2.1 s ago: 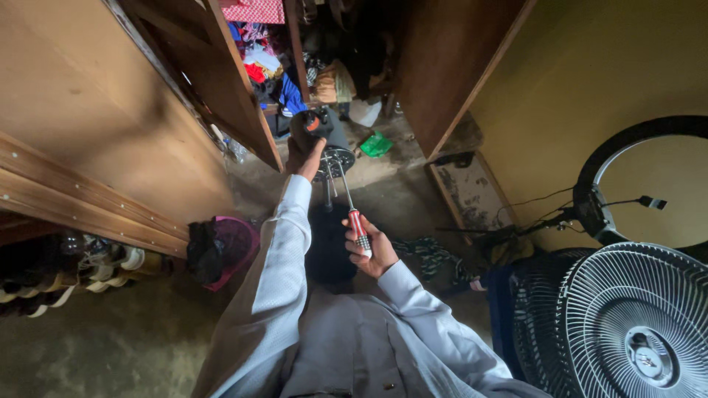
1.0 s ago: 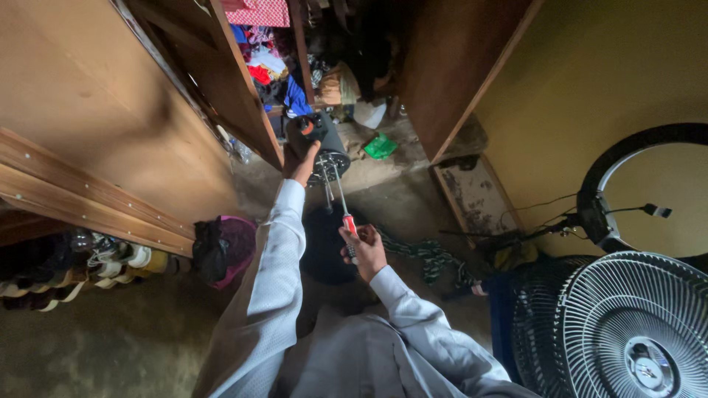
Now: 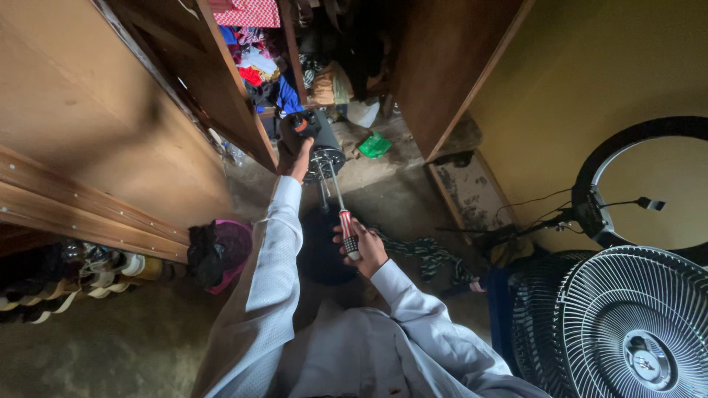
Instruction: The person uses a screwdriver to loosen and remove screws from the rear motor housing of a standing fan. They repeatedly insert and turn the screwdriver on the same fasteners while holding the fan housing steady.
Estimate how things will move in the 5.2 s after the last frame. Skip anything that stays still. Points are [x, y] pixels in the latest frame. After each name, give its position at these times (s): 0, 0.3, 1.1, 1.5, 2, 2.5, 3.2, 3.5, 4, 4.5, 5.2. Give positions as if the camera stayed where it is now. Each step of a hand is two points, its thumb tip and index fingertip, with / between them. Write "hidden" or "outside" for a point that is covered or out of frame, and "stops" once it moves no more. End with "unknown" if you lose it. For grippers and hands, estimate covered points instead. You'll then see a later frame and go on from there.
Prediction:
red-handled screwdriver: [343, 210] [344, 212] [346, 207] [349, 209] [340, 234] [348, 222] [363, 135] [362, 134] [368, 135] [370, 141] [373, 143]
left hand: [312, 137]/[280, 137] [313, 141]/[290, 127] [310, 139]/[281, 139] [308, 141]/[277, 132] [301, 143]/[281, 138] [321, 123]/[288, 108] [314, 163]/[290, 150] [312, 163]/[294, 153] [303, 167]/[296, 160] [299, 166]/[294, 155] [306, 160]/[303, 145]
right hand: [354, 221]/[341, 230] [350, 221]/[347, 228] [354, 218]/[345, 220] [352, 217]/[351, 220] [341, 243]/[343, 247] [343, 238]/[352, 232] [345, 157]/[354, 139] [355, 146]/[358, 140] [351, 156]/[359, 143] [364, 151]/[363, 147] [351, 162]/[363, 153]

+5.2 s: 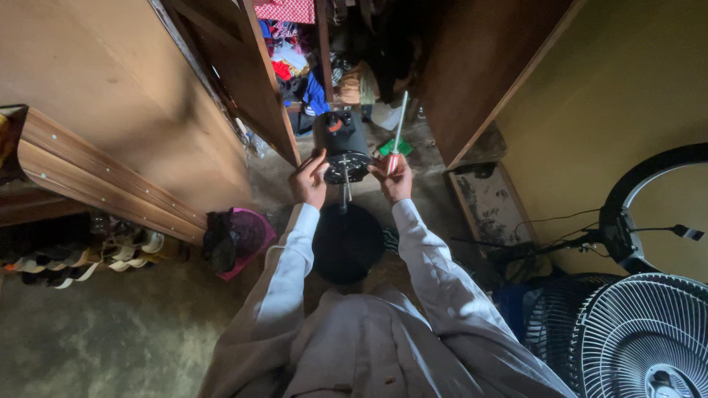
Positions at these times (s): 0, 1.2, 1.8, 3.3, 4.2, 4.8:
red-handled screwdriver: [395, 150] [392, 145] [394, 143] [390, 146] [509, 259] [617, 363]
black fan motor housing: [343, 147] [343, 140] [346, 138] [342, 143] [345, 174] [345, 174]
left hand: [325, 164]/[324, 149] [328, 158]/[328, 139] [329, 158]/[329, 141] [327, 162]/[326, 146] [516, 272]/[519, 270] [626, 380]/[617, 377]
right hand: [370, 168]/[384, 160] [370, 163]/[385, 150] [376, 158]/[387, 153] [370, 164]/[382, 154] [516, 299]/[518, 284] outside

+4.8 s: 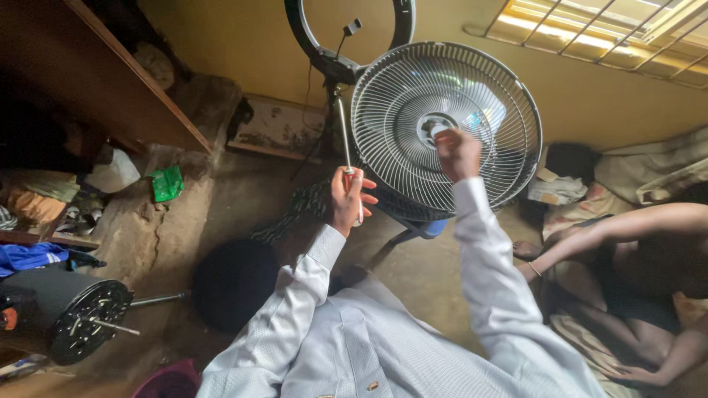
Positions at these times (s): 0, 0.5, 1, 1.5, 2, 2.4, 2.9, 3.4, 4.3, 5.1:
red-handled screwdriver: [348, 168] [346, 167] [345, 170] [335, 182] [243, 221] [162, 323] [120, 370] [158, 345] [152, 334] [167, 336]
left hand: [359, 171]/[360, 173] [359, 172]/[358, 174] [357, 174]/[355, 177] [353, 183]/[345, 191] [268, 209]/[271, 210] [184, 304]/[193, 301] [129, 347]/[137, 344] [61, 397]/[68, 386] [35, 383]/[49, 370] [86, 349]/[95, 338]
right hand: [441, 140]/[437, 134] [449, 140]/[448, 136] [447, 135]/[447, 137] [448, 125]/[447, 124] [282, 214]/[281, 201] [199, 298]/[196, 291] [152, 384]/[130, 364] [178, 337]/[168, 333] [175, 330]/[170, 321] [185, 336]/[184, 327]

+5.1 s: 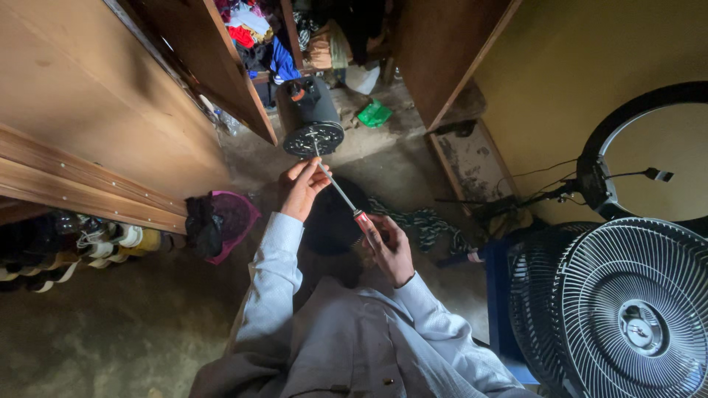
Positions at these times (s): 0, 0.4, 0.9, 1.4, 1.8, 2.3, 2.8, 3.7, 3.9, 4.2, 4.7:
red-handled screwdriver: [356, 212] [351, 199] [348, 190] [346, 191] [344, 191] [345, 190] [343, 189] [341, 185] [339, 186] [332, 186] [331, 184]
left hand: [313, 162]/[319, 161] [310, 155]/[318, 154] [296, 130]/[291, 120] [319, 105]/[281, 80] [326, 110]/[281, 84] [324, 109]/[281, 82] [323, 109]/[278, 81] [322, 105]/[280, 78] [323, 103]/[279, 76] [323, 103]/[279, 76] [321, 105]/[298, 75]
right hand: [367, 227]/[365, 219] [358, 216]/[358, 206] [353, 206]/[354, 197] [353, 207]/[354, 198] [350, 208]/[352, 199] [350, 207]/[351, 199] [349, 206]/[350, 198] [351, 201]/[348, 204] [343, 202]/[343, 203] [347, 202]/[333, 207] [335, 197]/[331, 209]

